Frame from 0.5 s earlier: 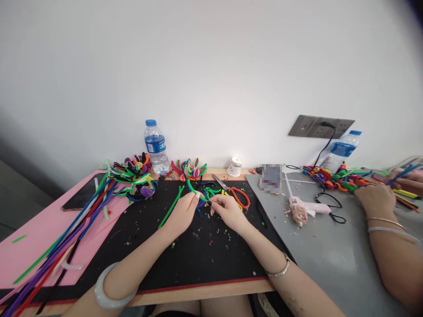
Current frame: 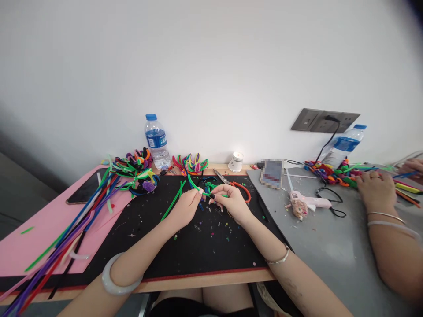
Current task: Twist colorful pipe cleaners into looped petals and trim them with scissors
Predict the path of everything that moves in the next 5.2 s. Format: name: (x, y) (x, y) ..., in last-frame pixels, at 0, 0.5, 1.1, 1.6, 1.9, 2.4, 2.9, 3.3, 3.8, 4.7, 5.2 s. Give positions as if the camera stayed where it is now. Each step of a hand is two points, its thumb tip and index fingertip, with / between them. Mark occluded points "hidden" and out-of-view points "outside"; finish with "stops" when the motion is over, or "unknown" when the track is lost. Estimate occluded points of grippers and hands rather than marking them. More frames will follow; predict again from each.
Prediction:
green pipe cleaner petal: (201, 191) (208, 197) (209, 194) (209, 193) (210, 193) (210, 195) (212, 199) (213, 199) (211, 194) stops
left hand: (202, 190)/(204, 202) (207, 200)/(200, 212) (206, 196)/(206, 208) (207, 196)/(208, 207) (208, 198)/(210, 210) (208, 201)/(210, 212) (210, 206)/(207, 218) (210, 203)/(207, 213) (209, 198)/(204, 207) (206, 196)/(205, 205) (205, 195)/(205, 203)
right hand: (214, 195)/(213, 194) (216, 192)/(215, 193) (215, 194)/(219, 196) (216, 193)/(220, 196) (214, 196)/(216, 198) (213, 195)/(215, 199) (214, 192)/(216, 195) (218, 188)/(222, 194) stops

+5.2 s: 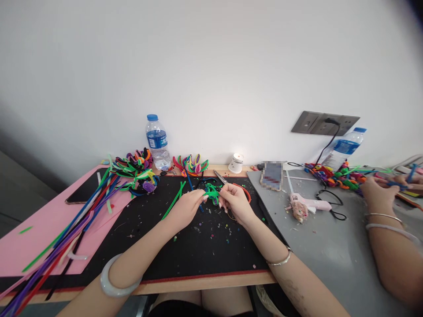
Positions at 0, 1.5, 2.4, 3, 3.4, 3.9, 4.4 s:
green pipe cleaner petal: (211, 195) (209, 191) (212, 192) (214, 206) (211, 208) (210, 205) (215, 204)
left hand: (205, 196)/(205, 205) (202, 187)/(199, 198) (206, 195)/(204, 205) (209, 205)/(207, 216) stops
right hand: (220, 189)/(224, 197) (213, 198)/(211, 206) (214, 199)/(210, 192) (211, 208)/(210, 206) (211, 209)/(210, 208) (211, 207)/(215, 212) (213, 203)/(217, 208)

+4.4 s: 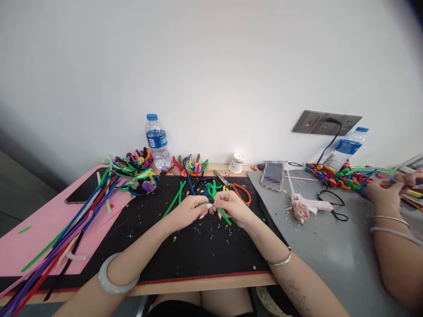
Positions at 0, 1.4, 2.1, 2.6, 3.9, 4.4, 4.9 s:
green pipe cleaner petal: (215, 204) (214, 204) (213, 199) (210, 198) (207, 195) (208, 204) (209, 209)
left hand: (211, 205)/(207, 215) (209, 206)/(206, 214) (209, 204)/(207, 215) (209, 204)/(207, 213) (201, 190)/(207, 189) (208, 198)/(207, 196) (210, 204)/(207, 205)
right hand: (213, 203)/(217, 208) (212, 204)/(212, 206) (213, 202)/(216, 212) (212, 199)/(216, 204) (214, 195)/(217, 204) stops

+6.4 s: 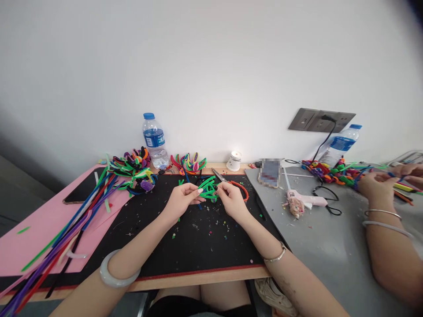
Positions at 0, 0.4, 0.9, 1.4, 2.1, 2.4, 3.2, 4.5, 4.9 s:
green pipe cleaner petal: (207, 190) (209, 191) (205, 185) (207, 187) (208, 191) (208, 191) (208, 192) (209, 193) (204, 204)
left hand: (204, 189)/(201, 192) (206, 192)/(202, 194) (200, 186)/(198, 189) (204, 191)/(203, 192) (206, 196)/(206, 198) (206, 196)/(205, 200) (206, 198)/(203, 204) (205, 196)/(205, 200) (207, 199)/(209, 200)
right hand: (218, 188)/(218, 197) (220, 186)/(219, 195) (217, 187)/(215, 191) (212, 192)/(215, 194) (213, 191)/(215, 193) (214, 190)/(215, 191) (214, 191)/(215, 189) (217, 186)/(219, 191) (211, 194)/(214, 198)

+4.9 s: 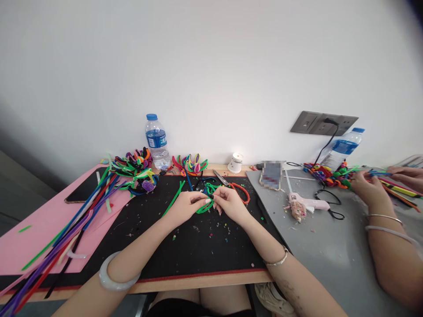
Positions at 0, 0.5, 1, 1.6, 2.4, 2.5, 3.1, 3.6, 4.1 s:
green pipe cleaner petal: (206, 206) (205, 210) (204, 215) (203, 220) (204, 216) (203, 216) (202, 217) (204, 206) (201, 202)
left hand: (209, 200)/(210, 202) (209, 205)/(207, 210) (211, 208)/(204, 217) (213, 211)/(211, 222) (211, 210)/(209, 220) (212, 210)/(210, 221) (211, 207)/(209, 216) (210, 200)/(208, 212) (205, 193)/(206, 204)
right hand: (212, 196)/(215, 200) (212, 199)/(214, 203) (209, 203)/(215, 205) (208, 202)/(215, 205) (212, 202)/(219, 209) (212, 202)/(220, 208) (211, 200)/(217, 210) (222, 189)/(222, 193) (236, 198)/(235, 192)

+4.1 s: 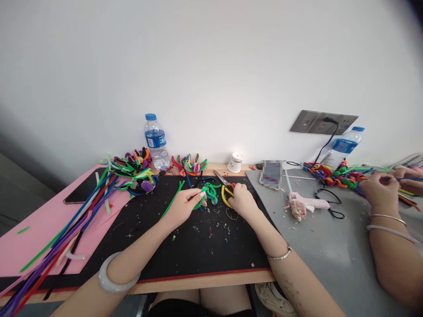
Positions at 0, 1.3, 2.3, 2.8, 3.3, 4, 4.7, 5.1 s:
green pipe cleaner petal: (200, 202) (192, 192) (188, 200) (190, 188) (189, 187) (192, 183) (189, 187) (186, 191)
scissors with red and yellow handles: (229, 188) (215, 196) (219, 203) (216, 198) (211, 199) (211, 198) stops
left hand: (204, 193)/(205, 204) (196, 185)/(199, 191) (194, 192)/(191, 200) (196, 189)/(193, 182) (190, 186)/(192, 184) (191, 185)/(195, 184) (192, 185)/(194, 188) (191, 185)/(193, 189)
right hand: (236, 198)/(235, 192) (213, 205)/(220, 202) (217, 208)/(223, 209) (214, 203)/(222, 207) (210, 204)/(219, 209) (211, 202)/(221, 209) (215, 202)/(225, 204) (215, 203)/(226, 204)

